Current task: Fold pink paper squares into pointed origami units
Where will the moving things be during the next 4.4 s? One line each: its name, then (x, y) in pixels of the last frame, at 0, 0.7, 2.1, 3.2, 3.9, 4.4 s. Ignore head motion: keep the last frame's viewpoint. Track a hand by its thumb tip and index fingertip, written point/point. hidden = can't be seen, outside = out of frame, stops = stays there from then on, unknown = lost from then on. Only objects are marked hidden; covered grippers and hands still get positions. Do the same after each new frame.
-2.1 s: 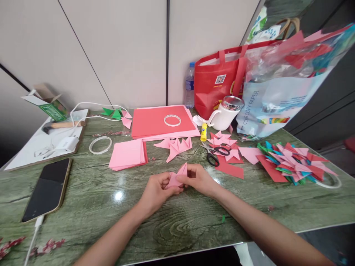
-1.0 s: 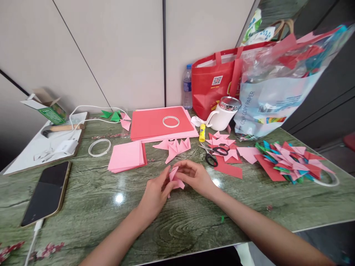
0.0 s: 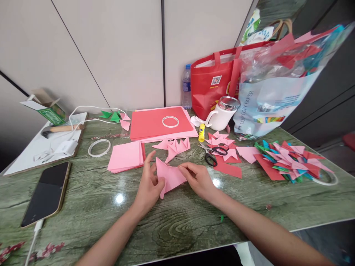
left hand: (168, 178)/(158, 153) (165, 180)/(173, 166) (173, 183)/(176, 174) (173, 180)/(177, 174) (171, 178)/(169, 171) (174, 180)/(173, 175)
right hand: (180, 169)/(178, 174) (182, 164)/(183, 173) (180, 177)/(177, 174) (178, 177)/(176, 172) (183, 176)/(180, 178) (181, 177)/(179, 175)

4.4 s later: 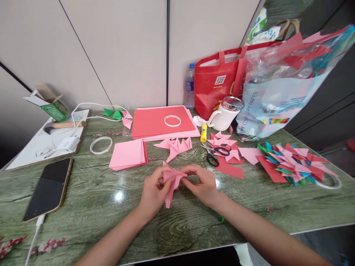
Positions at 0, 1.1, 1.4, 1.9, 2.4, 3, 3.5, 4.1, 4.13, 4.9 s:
folded pink origami paper: (172, 182) (168, 179) (169, 179) (170, 178) (171, 178) (173, 183) (174, 179) (173, 179) (173, 179) (174, 173)
left hand: (176, 179)/(175, 174) (176, 174)/(173, 166) (175, 174)/(175, 170) (179, 177)/(176, 178) (174, 172)/(175, 178) (177, 177)/(175, 178) (177, 175)/(174, 177) (177, 175)/(174, 176) (177, 175)/(173, 175) (177, 176)/(175, 178)
right hand: (183, 176)/(181, 174) (178, 171)/(177, 175) (177, 169)/(177, 177) (177, 172)/(178, 178) (177, 174)/(179, 179) (177, 177)/(178, 180) (176, 177)/(177, 177) stops

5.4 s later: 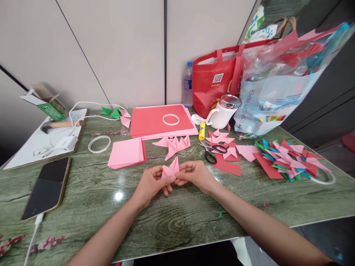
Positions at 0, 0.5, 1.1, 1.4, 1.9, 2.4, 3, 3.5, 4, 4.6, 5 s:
folded pink origami paper: (171, 171) (170, 172) (172, 170) (169, 177) (166, 176) (167, 178) (167, 178) (167, 176) stops
left hand: (178, 178)/(174, 176) (178, 179)/(173, 178) (175, 176)/(173, 161) (171, 177)/(172, 169) (170, 174)/(170, 173) (175, 175)/(173, 172) (173, 172)/(172, 171) (169, 170)/(171, 167) (172, 170)/(171, 169) (173, 172)/(171, 167) (168, 169)/(164, 168)
right hand: (174, 176)/(175, 174) (175, 174)/(175, 175) (176, 171)/(179, 166) (174, 173)/(178, 171) (175, 180)/(168, 175) (178, 177)/(170, 173) (179, 178)/(170, 175) (181, 174)/(172, 173) (175, 173)/(178, 174) (175, 179)/(180, 172) (174, 177)/(174, 174)

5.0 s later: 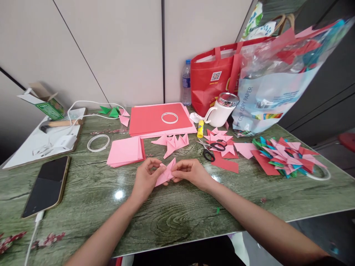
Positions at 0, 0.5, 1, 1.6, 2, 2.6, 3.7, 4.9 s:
folded pink origami paper: (167, 173) (168, 174) (167, 175) (168, 176) (169, 173) (171, 173) (173, 177) (170, 179)
left hand: (166, 166)/(163, 165) (166, 169)/(170, 168) (166, 170)/(171, 169) (167, 172)/(171, 170) (166, 166)/(165, 156) (174, 179)/(171, 179) (175, 178)/(174, 180) (176, 174)/(173, 181)
right hand: (172, 175)/(172, 172) (173, 175)/(169, 173) (172, 178)/(168, 177) (172, 183)/(169, 181) (174, 179)/(180, 166) (172, 180)/(174, 172) (172, 180)/(176, 173) (172, 176)/(175, 175)

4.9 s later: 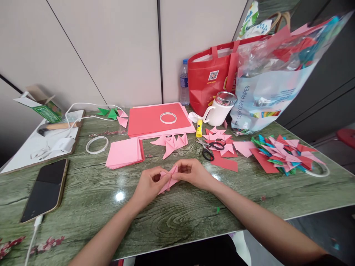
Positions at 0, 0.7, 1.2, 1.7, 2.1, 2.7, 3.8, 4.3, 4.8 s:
folded pink origami paper: (169, 180) (171, 186) (173, 179) (169, 168) (173, 172) (172, 177) (170, 175) stops
left hand: (175, 175)/(172, 182) (179, 184)/(174, 189) (180, 181)/(175, 186) (164, 162)/(173, 175) (168, 168)/(167, 162) (174, 174)/(174, 171) (171, 174)/(172, 174) (166, 173)/(170, 174) (166, 173)/(172, 169)
right hand: (172, 176)/(174, 175) (172, 173)/(179, 175) (175, 162)/(182, 173) (174, 167)/(175, 166) (175, 172)/(174, 160) (173, 170)/(177, 166) (173, 174)/(173, 170) (174, 173)/(172, 168) (173, 177)/(168, 173)

